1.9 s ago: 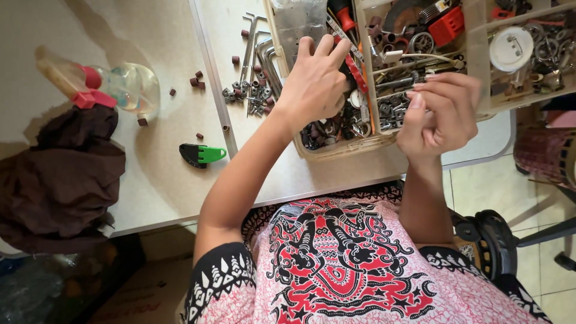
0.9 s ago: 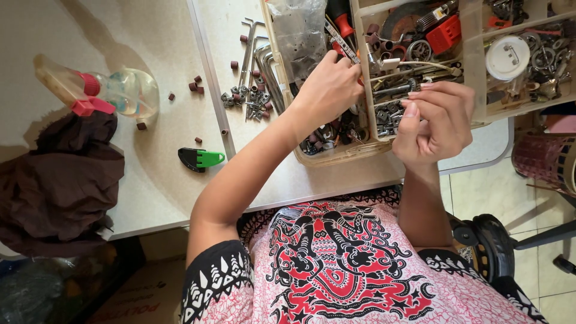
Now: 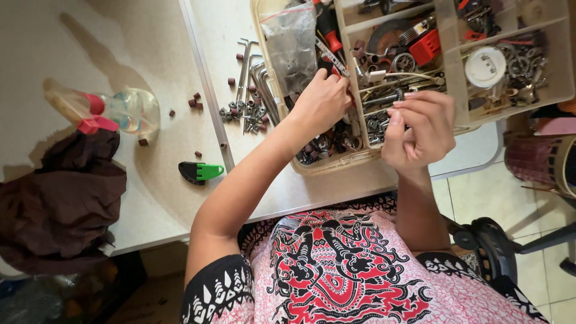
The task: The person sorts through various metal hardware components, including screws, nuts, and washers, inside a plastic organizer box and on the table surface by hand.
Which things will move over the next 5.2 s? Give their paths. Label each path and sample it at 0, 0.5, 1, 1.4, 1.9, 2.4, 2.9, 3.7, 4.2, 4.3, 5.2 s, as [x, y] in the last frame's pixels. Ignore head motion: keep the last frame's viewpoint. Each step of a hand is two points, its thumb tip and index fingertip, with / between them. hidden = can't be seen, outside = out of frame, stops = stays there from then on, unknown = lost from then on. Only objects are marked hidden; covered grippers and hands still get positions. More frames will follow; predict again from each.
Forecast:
small thin metal screw: hidden hidden hidden [394, 113] [390, 125] [315, 159] [274, 169] hidden hidden hidden hidden
left hand: [343, 103]/[337, 104] [343, 105]/[337, 108] [343, 114]/[341, 108] [382, 125]/[381, 121] [357, 132]/[388, 119] [305, 173]/[307, 168] [275, 182]/[271, 177] [254, 148]/[243, 140] stops
right hand: [398, 112]/[394, 111] [400, 114]/[395, 113] [403, 118]/[399, 116] [420, 121]/[414, 116] [406, 120]/[405, 103] [393, 111]/[399, 92] [386, 111]/[381, 96] [336, 114]/[325, 103] [324, 114]/[317, 103] stops

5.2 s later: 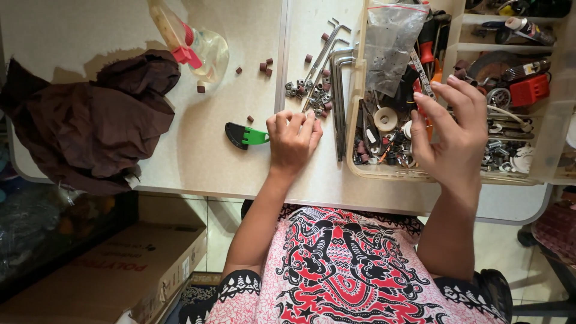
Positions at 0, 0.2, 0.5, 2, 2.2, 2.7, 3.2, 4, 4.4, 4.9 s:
left hand: [317, 123]/[311, 113] [317, 124]/[312, 115] [319, 126]/[315, 117] [346, 139]/[344, 128] [403, 154]/[406, 143] [482, 159]/[491, 147] [474, 156]/[489, 147] [471, 154]/[486, 146] [469, 155]/[485, 148] [471, 158]/[490, 150]
right hand: [418, 114]/[420, 98] [418, 113]/[420, 98] [418, 111]/[420, 98] [428, 115]/[433, 98] [471, 117]/[484, 101] [568, 121]/outside [531, 111]/[561, 88] [510, 113]/[536, 93] [505, 115]/[530, 95] [538, 118]/[555, 102]

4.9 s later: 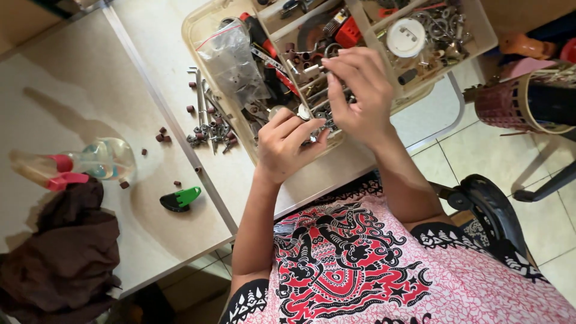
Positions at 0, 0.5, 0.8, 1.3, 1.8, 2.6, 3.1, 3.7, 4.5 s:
left hand: [321, 129]/[320, 120] [320, 123]/[320, 110] [314, 121]/[312, 109] [248, 149]/[245, 149] [238, 163]/[235, 161] [233, 171]/[228, 165] [235, 175]/[229, 169] [222, 169]/[203, 161] [224, 165]/[213, 153]
right hand: [333, 76]/[327, 62] [333, 76]/[328, 61] [333, 76]/[328, 62] [344, 120]/[330, 110] [343, 126]/[330, 116] [359, 143]/[338, 136] [330, 139]/[309, 129] [287, 118]/[272, 118] [280, 121]/[265, 116]

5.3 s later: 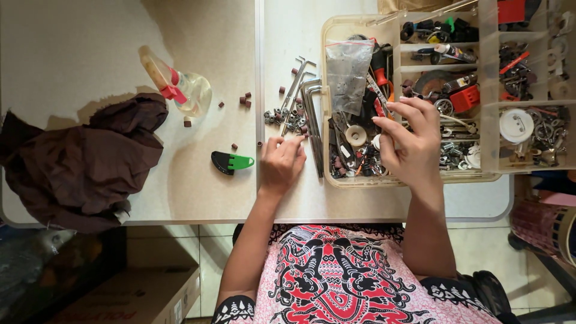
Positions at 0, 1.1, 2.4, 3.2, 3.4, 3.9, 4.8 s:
tiny metal nut: hidden hidden hidden [374, 127] [374, 130] [377, 128] [465, 151]
left hand: [300, 148]/[301, 137] [300, 149]/[299, 136] [300, 143]/[308, 134] [367, 136]/[359, 111] [369, 138]/[362, 114] [374, 137]/[375, 119] [377, 145]/[382, 134]
right hand: [387, 132]/[379, 119] [387, 134]/[381, 119] [390, 134]/[384, 119] [384, 135]/[380, 124] [386, 138]/[377, 123] [388, 135]/[382, 121] [469, 164]/[469, 150]

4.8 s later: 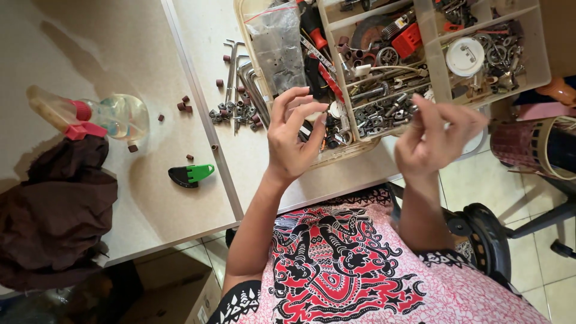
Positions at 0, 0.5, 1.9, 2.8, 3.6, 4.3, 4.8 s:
left hand: [321, 118]/[322, 106] [325, 119]/[325, 109] [315, 120]/[302, 122] [304, 130]/[281, 112] [246, 138]/[221, 134] [249, 137]/[228, 119] [250, 133]/[232, 117]
right hand: [422, 110]/[416, 97] [428, 117]/[419, 108] [345, 85]/[342, 78] [323, 93]/[311, 82] [321, 98]/[309, 88] stops

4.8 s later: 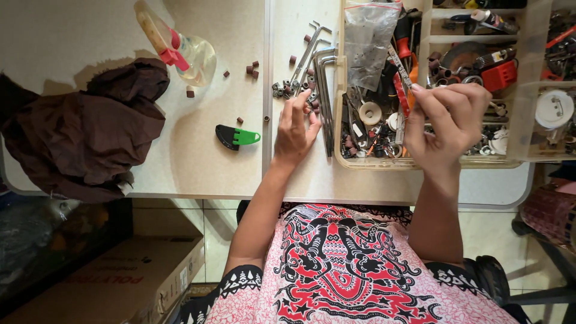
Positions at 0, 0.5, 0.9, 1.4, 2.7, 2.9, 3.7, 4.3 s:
tiny metal washer: hidden hidden [354, 106] [412, 107] [415, 97] [436, 105] [523, 135] outside
left hand: [312, 113]/[307, 91] [309, 109]/[298, 96] [349, 110]/[342, 115] [401, 111]/[384, 109] [400, 104]/[388, 89] [411, 108]/[405, 91] [424, 126]/[440, 110] [425, 121]/[435, 110]
right hand: [418, 104]/[416, 88] [420, 104]/[421, 89] [409, 112]/[420, 91] [419, 114]/[427, 102] [419, 107]/[435, 94] [447, 111]/[463, 96] [526, 146]/[536, 134] outside

